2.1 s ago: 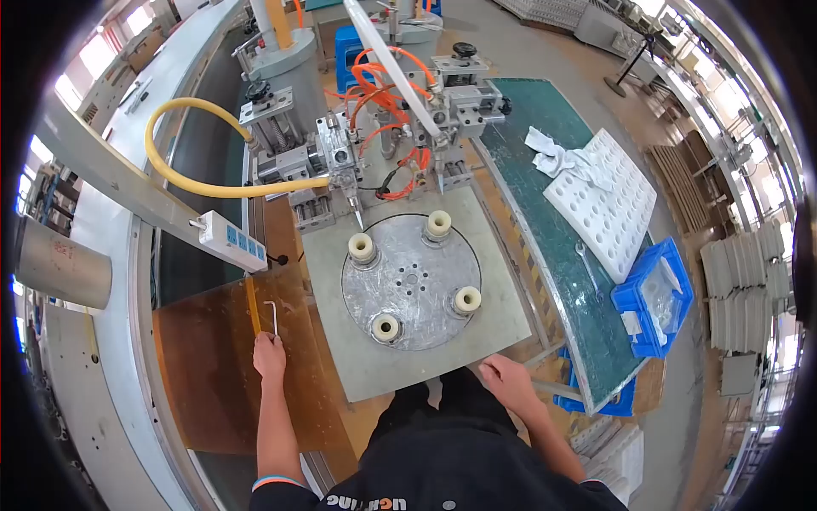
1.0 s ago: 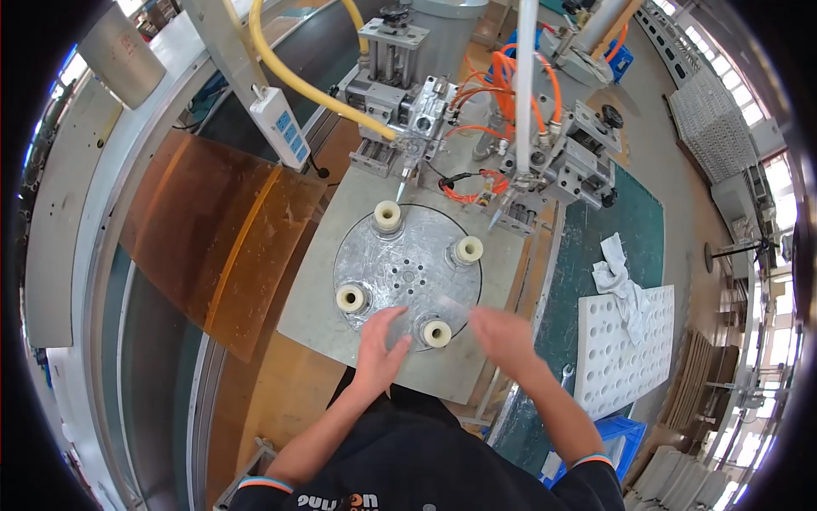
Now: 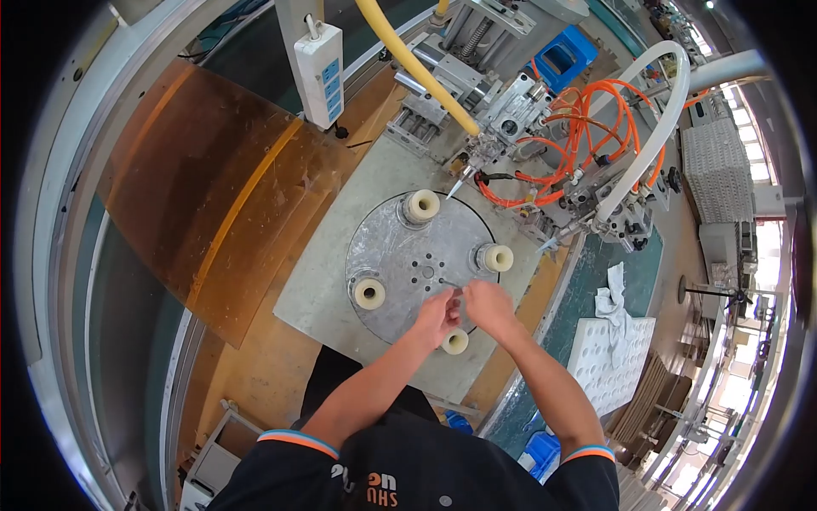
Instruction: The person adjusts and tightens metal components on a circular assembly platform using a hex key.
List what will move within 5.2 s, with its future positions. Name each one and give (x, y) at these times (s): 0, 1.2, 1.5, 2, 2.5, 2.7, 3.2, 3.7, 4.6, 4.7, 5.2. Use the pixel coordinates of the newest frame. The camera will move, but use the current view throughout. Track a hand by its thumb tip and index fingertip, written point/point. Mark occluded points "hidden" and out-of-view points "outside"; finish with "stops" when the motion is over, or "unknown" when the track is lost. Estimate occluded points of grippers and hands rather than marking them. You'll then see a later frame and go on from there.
left hand: (452, 289)/(461, 292) (461, 277)/(467, 282) (461, 275)/(468, 281) (456, 277)/(462, 284) (458, 273)/(464, 281) (460, 274)/(467, 281) (459, 273)/(463, 281) (460, 277)/(465, 284) (458, 280)/(457, 281) (455, 282)/(452, 282) (450, 278)/(454, 281)
right hand: (466, 290)/(473, 295) (485, 275)/(495, 282) (475, 295)/(491, 296) (471, 294)/(483, 301) (468, 291)/(482, 302) (476, 284)/(487, 291) (465, 298)/(481, 285) (476, 283)/(493, 279) (480, 307)/(480, 301) (483, 309)/(483, 303) (467, 297)/(475, 289)

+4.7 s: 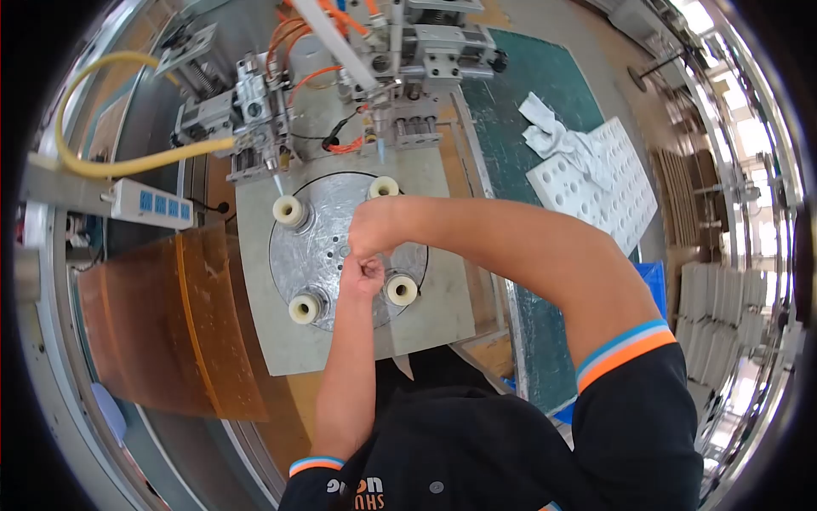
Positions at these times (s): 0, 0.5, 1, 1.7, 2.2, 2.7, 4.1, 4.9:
silver L-shaped hex key: (359, 254) (358, 249) (355, 248) (358, 243) (360, 245) (355, 252) (358, 247) (320, 252)
left hand: (364, 243)/(359, 245) (359, 244)/(361, 243) (361, 238)/(364, 242) (361, 236)/(368, 238) (369, 235)/(375, 236) (368, 239)/(373, 243) (363, 238)/(365, 244) (327, 245)/(332, 245)
right hand: (385, 250)/(381, 245) (352, 254)/(353, 243) (361, 251)/(361, 248) (364, 241)/(368, 231) (375, 254)/(367, 241) (347, 248)/(346, 237) (368, 248)/(359, 241) (331, 253)/(333, 245)

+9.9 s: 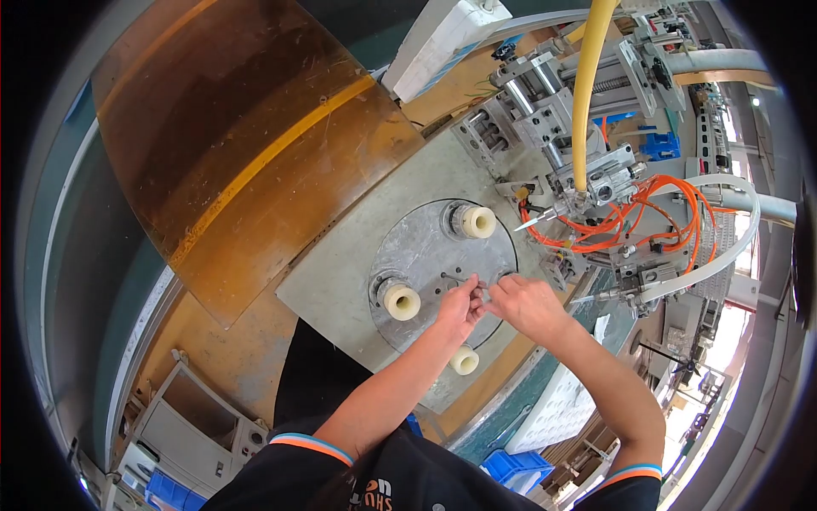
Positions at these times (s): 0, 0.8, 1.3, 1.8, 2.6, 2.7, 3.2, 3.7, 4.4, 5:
silver L-shaped hex key: (470, 284) (469, 285) (469, 281) (466, 284) (464, 279) (464, 279) (462, 287) (468, 287) (504, 307) (489, 311)
left hand: (474, 274)/(480, 284) (471, 275)/(478, 285) (467, 271)/(474, 282) (465, 272)/(473, 283) (459, 265)/(467, 277) (461, 266)/(468, 279) (464, 275)/(467, 288) (468, 276)/(474, 287) (508, 302)/(512, 312) (491, 308)/(497, 315)
right hand: (487, 306)/(492, 285) (488, 316)/(495, 294) (487, 281)/(501, 278) (478, 313)/(495, 298) (462, 286)/(481, 285) (465, 289)/(484, 285) (481, 309)/(491, 299) (482, 309)/(492, 303) (531, 330)/(533, 319) (516, 332)/(515, 324)

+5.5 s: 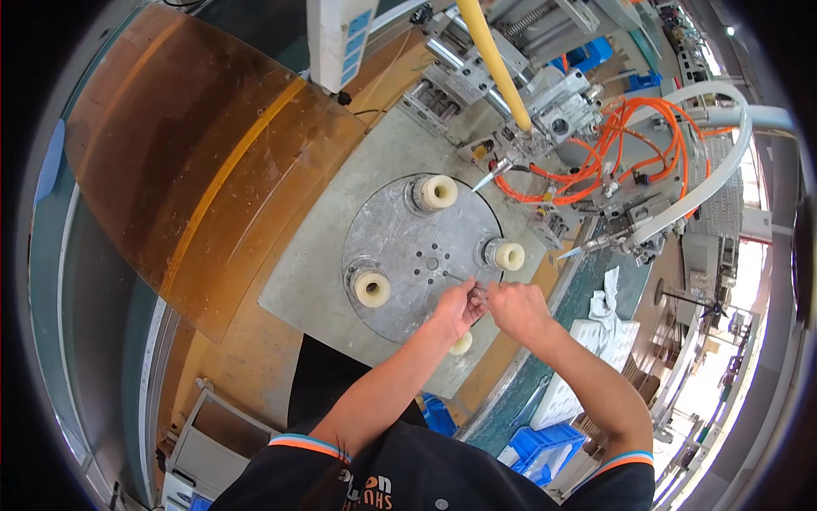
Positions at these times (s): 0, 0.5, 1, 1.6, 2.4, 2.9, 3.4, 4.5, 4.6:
silver L-shaped hex key: (468, 285) (454, 292) (451, 296) (451, 291) (453, 293) (453, 292) (454, 285) (451, 290) (448, 290)
left hand: (472, 276)/(479, 283) (462, 288)/(471, 295) (453, 290)/(461, 297) (454, 283)/(460, 291) (457, 282)/(463, 291) (461, 283)/(467, 293) (455, 277)/(460, 288) (451, 277)/(454, 288) (450, 279)/(452, 290)
right hand: (497, 302)/(500, 299) (487, 314)/(490, 310) (470, 316)/(479, 315) (480, 307)/(490, 299) (479, 302)/(489, 294) (475, 310)/(482, 288) (479, 310)/(492, 300) (469, 309)/(481, 295) (465, 316)/(470, 292)

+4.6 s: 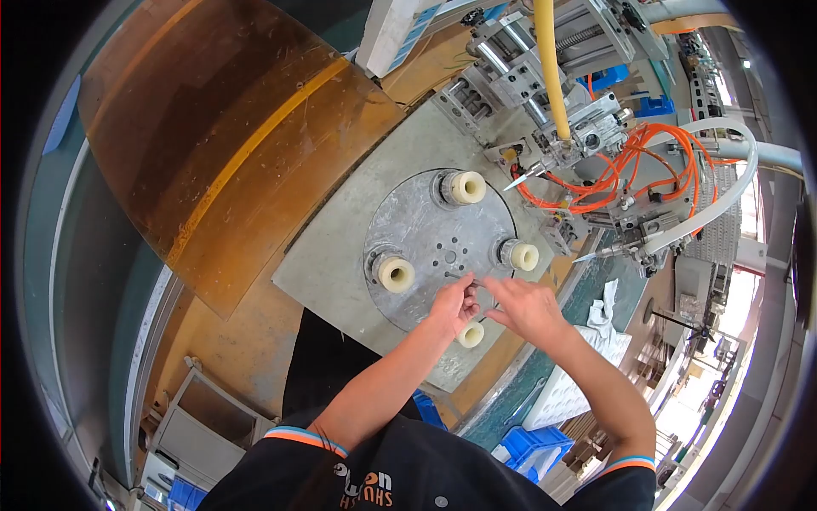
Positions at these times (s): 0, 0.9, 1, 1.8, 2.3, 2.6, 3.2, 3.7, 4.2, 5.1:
silver L-shaped hex key: (470, 282) (471, 287) (469, 289) (483, 252) (481, 252) (481, 244) stops
left hand: (470, 273)/(471, 284) (470, 276)/(473, 288) (468, 277)/(472, 288) (487, 247)/(497, 257) (483, 246)/(492, 257) (482, 238)/(492, 246) (483, 241)/(489, 249) (485, 245)/(491, 254) (485, 240)/(493, 248) (486, 238)/(490, 247)
right hand: (488, 308)/(494, 285) (491, 303)/(505, 296) (484, 309)/(499, 305) (510, 275)/(516, 276) (504, 272)/(514, 274) (498, 257)/(508, 262) (511, 261)/(524, 252) (507, 267)/(515, 254) (506, 270)/(519, 265) (507, 259)/(522, 250)

